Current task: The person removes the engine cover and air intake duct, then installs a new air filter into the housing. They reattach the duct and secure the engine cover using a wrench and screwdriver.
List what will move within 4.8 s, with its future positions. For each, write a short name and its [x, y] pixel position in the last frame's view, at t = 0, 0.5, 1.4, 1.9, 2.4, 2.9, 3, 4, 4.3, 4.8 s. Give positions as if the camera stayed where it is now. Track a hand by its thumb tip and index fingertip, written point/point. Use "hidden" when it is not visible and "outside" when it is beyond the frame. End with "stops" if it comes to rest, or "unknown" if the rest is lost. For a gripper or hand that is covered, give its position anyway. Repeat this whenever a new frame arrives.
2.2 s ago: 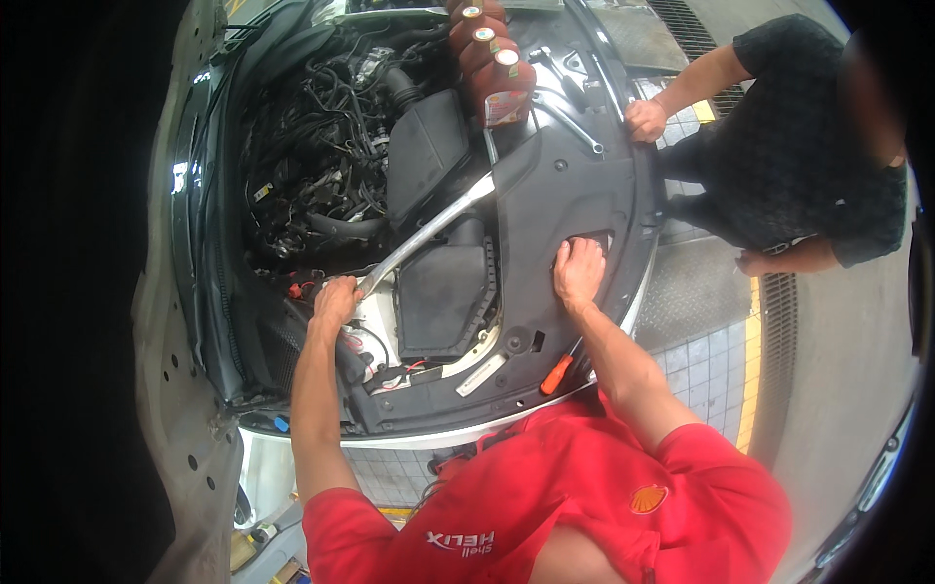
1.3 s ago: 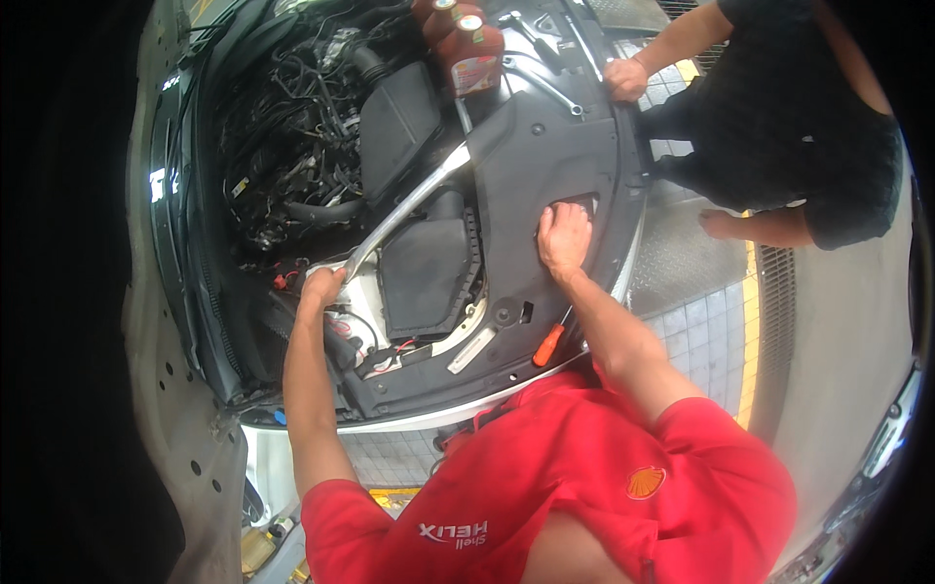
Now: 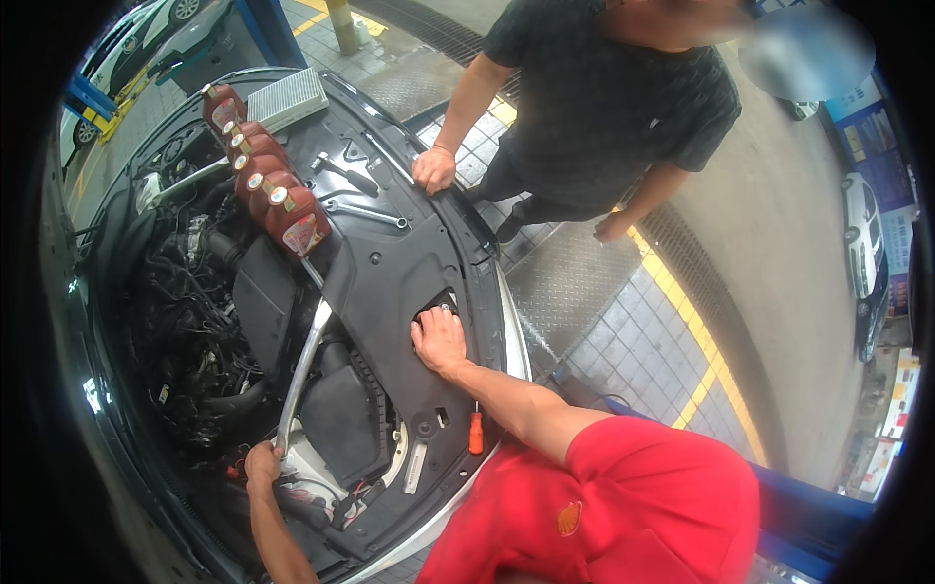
left hand: [280, 449]/[272, 453] [278, 442]/[276, 454] [283, 445]/[277, 453] [276, 509]/[265, 515] [281, 502]/[272, 507] stops
right hand: [414, 325]/[421, 321] [414, 325]/[422, 320] [420, 322]/[426, 316] [335, 386]/[331, 366] [284, 445]/[277, 432] [290, 443]/[290, 440] stops

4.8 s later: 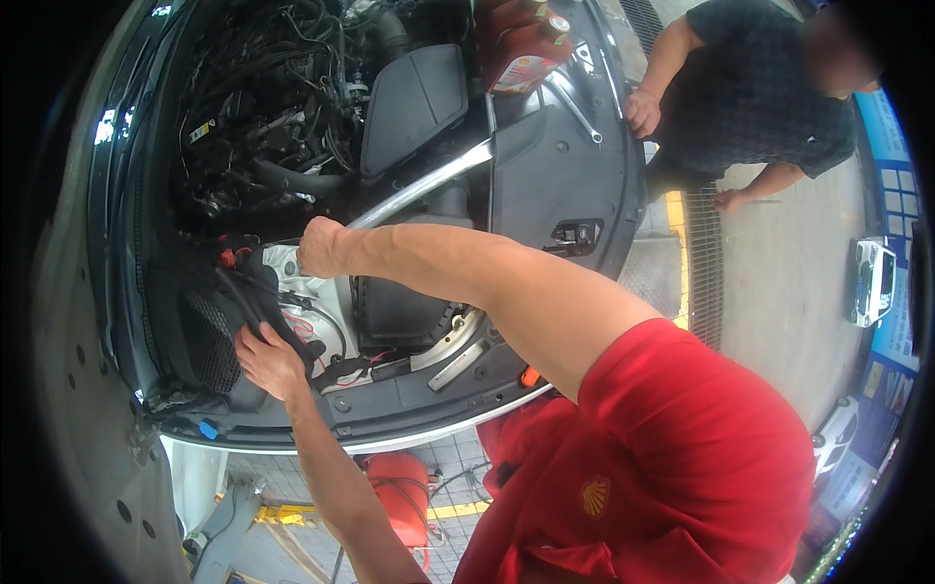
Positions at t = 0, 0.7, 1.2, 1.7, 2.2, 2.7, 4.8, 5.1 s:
orange-handled screwdriver: [530, 377] [530, 377] [530, 377] [530, 377] [530, 377] [534, 375] [433, 140] [431, 151]
left hand: [263, 323]/[243, 324] [260, 331]/[241, 330] [261, 344]/[241, 344] [261, 358]/[239, 360] [268, 329]/[240, 329] [402, 188]/[397, 187] [408, 195]/[416, 188] [407, 192]/[415, 185]
right hand: [307, 267]/[313, 261] [490, 307]/[493, 296] [500, 257]/[500, 238] [473, 218]/[482, 191] [505, 242]/[502, 221] [538, 377]/[536, 374] [429, 149]/[435, 132] [431, 150]/[433, 133]

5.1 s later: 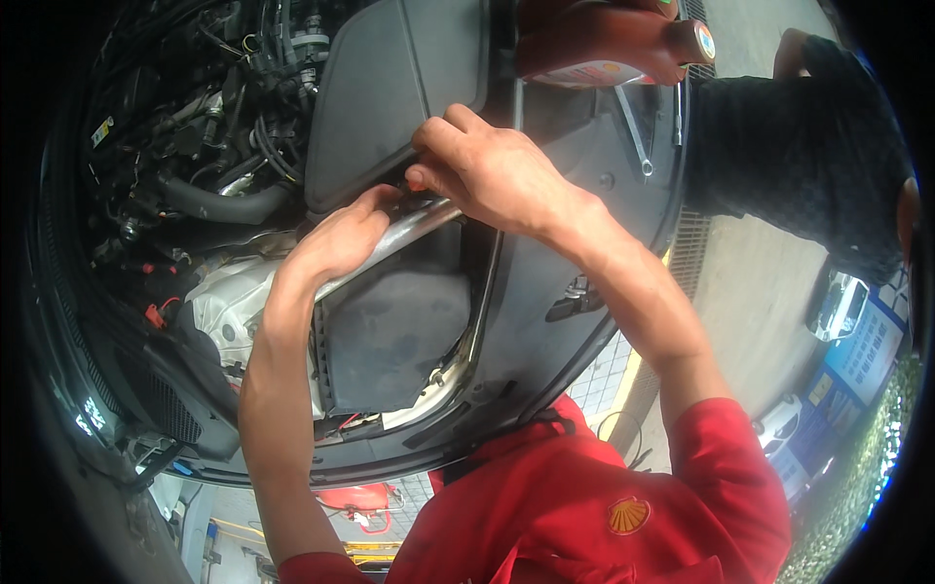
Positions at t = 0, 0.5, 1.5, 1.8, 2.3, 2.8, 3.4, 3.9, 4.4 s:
orange-handled screwdriver: [418, 181] [408, 191] [406, 195] [404, 197] [400, 199] [403, 190] [395, 198] stops
right hand: [419, 181]/[425, 147] [408, 200]/[420, 168] [408, 189]/[417, 155] [404, 190]/[412, 164] [396, 195]/[408, 167] [395, 196]/[412, 164] [387, 198]/[402, 165] [404, 182]/[421, 148] [397, 185]/[414, 143]

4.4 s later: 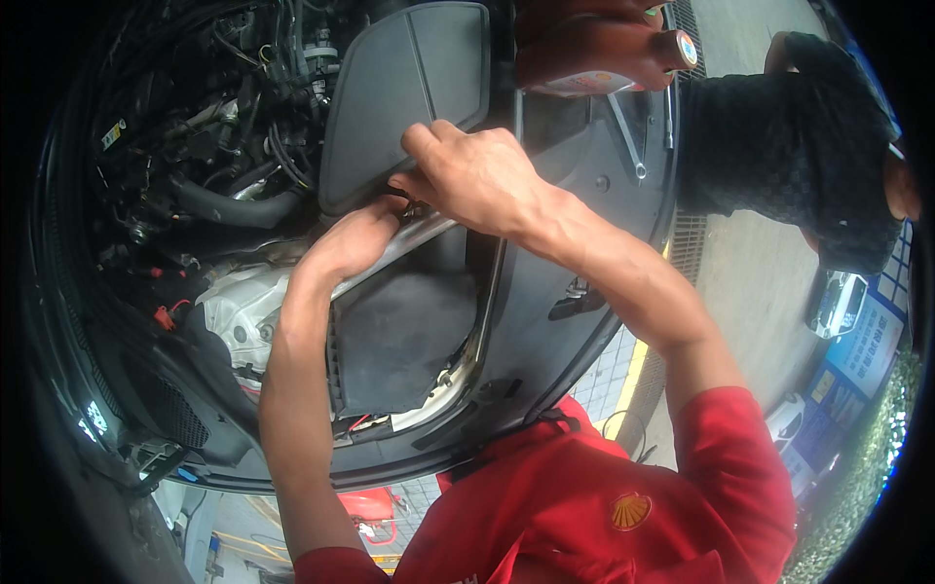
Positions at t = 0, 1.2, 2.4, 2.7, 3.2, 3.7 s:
right hand: [408, 189]/[424, 151] [421, 189]/[427, 159] [406, 193]/[426, 168] [422, 190]/[446, 168] [413, 203]/[432, 173] [420, 190]/[437, 166]

